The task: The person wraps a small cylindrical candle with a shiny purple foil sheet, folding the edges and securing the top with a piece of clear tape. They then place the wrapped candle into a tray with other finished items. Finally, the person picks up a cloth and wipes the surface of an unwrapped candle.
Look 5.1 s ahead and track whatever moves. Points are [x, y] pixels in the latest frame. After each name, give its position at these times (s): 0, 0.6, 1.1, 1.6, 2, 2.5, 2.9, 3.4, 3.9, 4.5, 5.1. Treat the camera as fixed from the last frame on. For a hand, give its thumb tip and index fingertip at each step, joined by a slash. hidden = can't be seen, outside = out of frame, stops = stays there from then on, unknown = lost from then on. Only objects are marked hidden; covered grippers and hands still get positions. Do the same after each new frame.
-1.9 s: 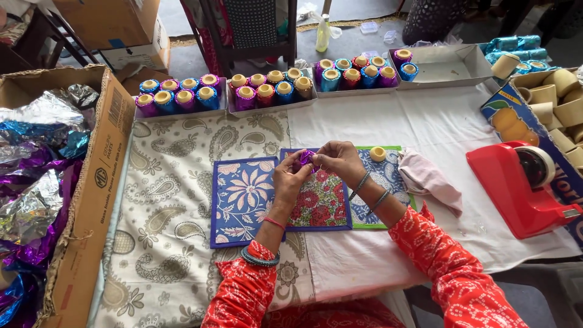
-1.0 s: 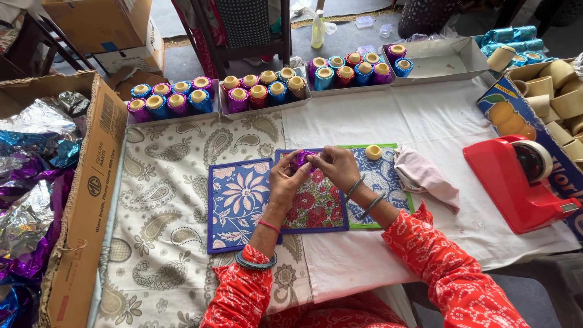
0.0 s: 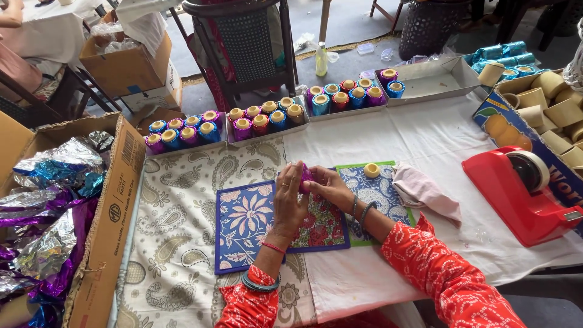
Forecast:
left hand: [306, 190]/[297, 161] [309, 190]/[297, 169] [309, 192]/[295, 174] [305, 195]/[298, 184] [308, 195]/[298, 186] [306, 196]/[300, 185] [304, 197]/[297, 181] [301, 194]/[295, 182] [296, 192]/[290, 175] [290, 194]/[291, 181] [293, 195]/[291, 179]
right hand: [308, 181]/[302, 173] [305, 194]/[305, 170] [311, 194]/[304, 187] [310, 192]/[303, 186] [313, 189]/[305, 183] [307, 189]/[304, 184] [308, 191]/[309, 185] [306, 194]/[303, 183] [301, 193]/[304, 186] [298, 193]/[299, 176] [296, 195]/[296, 179]

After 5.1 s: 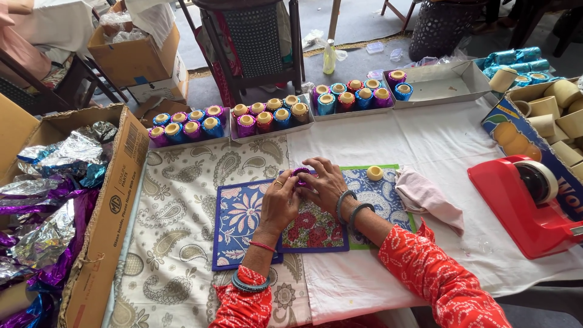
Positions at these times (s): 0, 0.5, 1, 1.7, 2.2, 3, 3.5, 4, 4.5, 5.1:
left hand: [295, 191]/[294, 175] [295, 189]/[294, 176] [292, 191]/[289, 169] [308, 195]/[298, 172] [309, 197]/[299, 173] [310, 197]/[299, 173] [309, 196]/[299, 176] stops
right hand: [298, 190]/[299, 175] [300, 190]/[300, 179] [300, 191]/[301, 181] [305, 178]/[305, 171] stops

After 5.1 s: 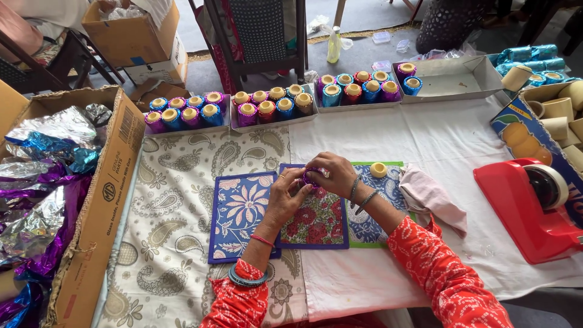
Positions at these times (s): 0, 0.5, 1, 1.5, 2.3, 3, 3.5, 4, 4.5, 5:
small round cream cap: [379, 169] [379, 169] [379, 169] [376, 170] [371, 170] [311, 179] stops
left hand: [312, 185]/[307, 168] [312, 185]/[309, 167] [317, 190]/[308, 166] [317, 192]/[309, 168] [318, 194]/[309, 170] stops
right hand: [308, 175]/[308, 168] [311, 172]/[311, 168] [313, 171]/[312, 167] [346, 156]/[348, 152] [368, 175]/[373, 165] [314, 187]/[314, 171] [316, 189]/[314, 178] [317, 190]/[314, 178] [317, 190]/[311, 181] [316, 189]/[310, 184]

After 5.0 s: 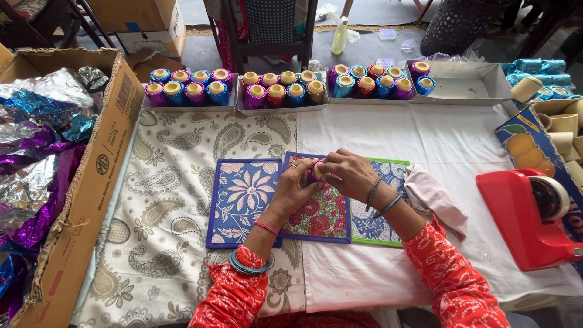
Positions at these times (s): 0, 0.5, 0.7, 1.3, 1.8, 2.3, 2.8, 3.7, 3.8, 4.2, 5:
purple foil-wrapped candle: [315, 172] [315, 171] [318, 172] [317, 171] [317, 171] [322, 172] [316, 171] [317, 167] [319, 168] [327, 170] [338, 160]
small round cream cap: [320, 169] [319, 169] [321, 169] [321, 168] [321, 169] [323, 171] [325, 177] [325, 168] [325, 169] [328, 167] [342, 155]
left hand: [325, 186]/[318, 160] [325, 184]/[317, 159] [326, 183]/[318, 159] [323, 183]/[317, 159] [323, 183]/[317, 159] [319, 184]/[306, 145] [302, 163]/[311, 162] [295, 159]/[307, 157] [299, 160]/[307, 156] [311, 168]/[317, 162] [310, 162]/[318, 155]
right hand: [324, 178]/[319, 172] [323, 176]/[316, 167] [323, 175]/[317, 159] [319, 173]/[316, 159] [317, 174]/[316, 161] [317, 186]/[320, 156] [317, 187]/[320, 164] [315, 183]/[323, 154] [316, 183]/[323, 153] [314, 184]/[324, 147] [324, 173]/[337, 145]

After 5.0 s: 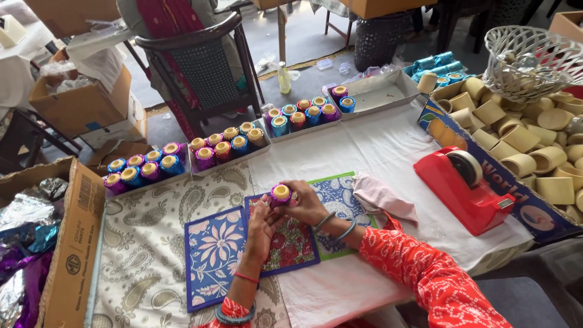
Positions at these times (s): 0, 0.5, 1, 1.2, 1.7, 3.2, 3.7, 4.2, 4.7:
purple foil-wrapped candle: [281, 196] [356, 98] [365, 94] stops
small round cream cap: [281, 191] [358, 93] [367, 89] [365, 92] [362, 95] [362, 89] stops
pale pink cloth: [384, 197] [384, 197] [384, 197] [384, 197] [384, 197] [380, 183] [397, 195] stops
left hand: [260, 205]/[269, 195] [282, 218]/[285, 209] [284, 230]/[286, 220] [284, 232]/[287, 222] [285, 232]/[288, 224] [289, 220]/[289, 211] stops
right hand: [276, 210]/[280, 181] [344, 108]/[359, 88] [358, 103]/[370, 84] [357, 107]/[367, 89] [358, 107]/[365, 91] [380, 198]/[378, 177] [466, 172]/[472, 158] [546, 182]/[566, 168] [536, 181]/[562, 168]

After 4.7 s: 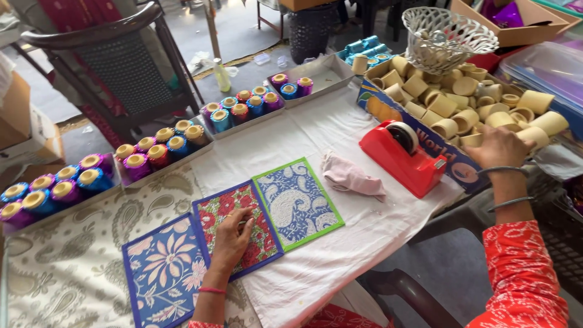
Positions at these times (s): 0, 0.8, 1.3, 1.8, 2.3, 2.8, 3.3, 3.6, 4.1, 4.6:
pale pink cloth: [351, 177] [351, 177] [321, 167] [245, 206] [240, 213] [251, 192] [256, 228] [223, 231] [240, 229] [261, 235]
unwrapped cream candle: [473, 142] [240, 213] [227, 207] [226, 214] [228, 223] [220, 218] [239, 234] [237, 233] [235, 231] [233, 228]
left hand: [252, 219]/[252, 209] [258, 220]/[246, 205] [235, 206]/[234, 203] [213, 209]/[226, 198] [221, 208]/[233, 204] [201, 210]/[220, 209] [238, 220]/[231, 218] [216, 214]/[223, 218] [228, 218]/[228, 215] [237, 220]/[228, 211]
right hand: [463, 145]/[481, 131] [264, 216]/[252, 183] [322, 174]/[318, 158] [244, 218]/[240, 201] [244, 223]/[237, 205] [256, 192]/[253, 186] [247, 214]/[234, 214] [235, 242]/[224, 220] [238, 233]/[230, 210] [249, 209]/[243, 213]

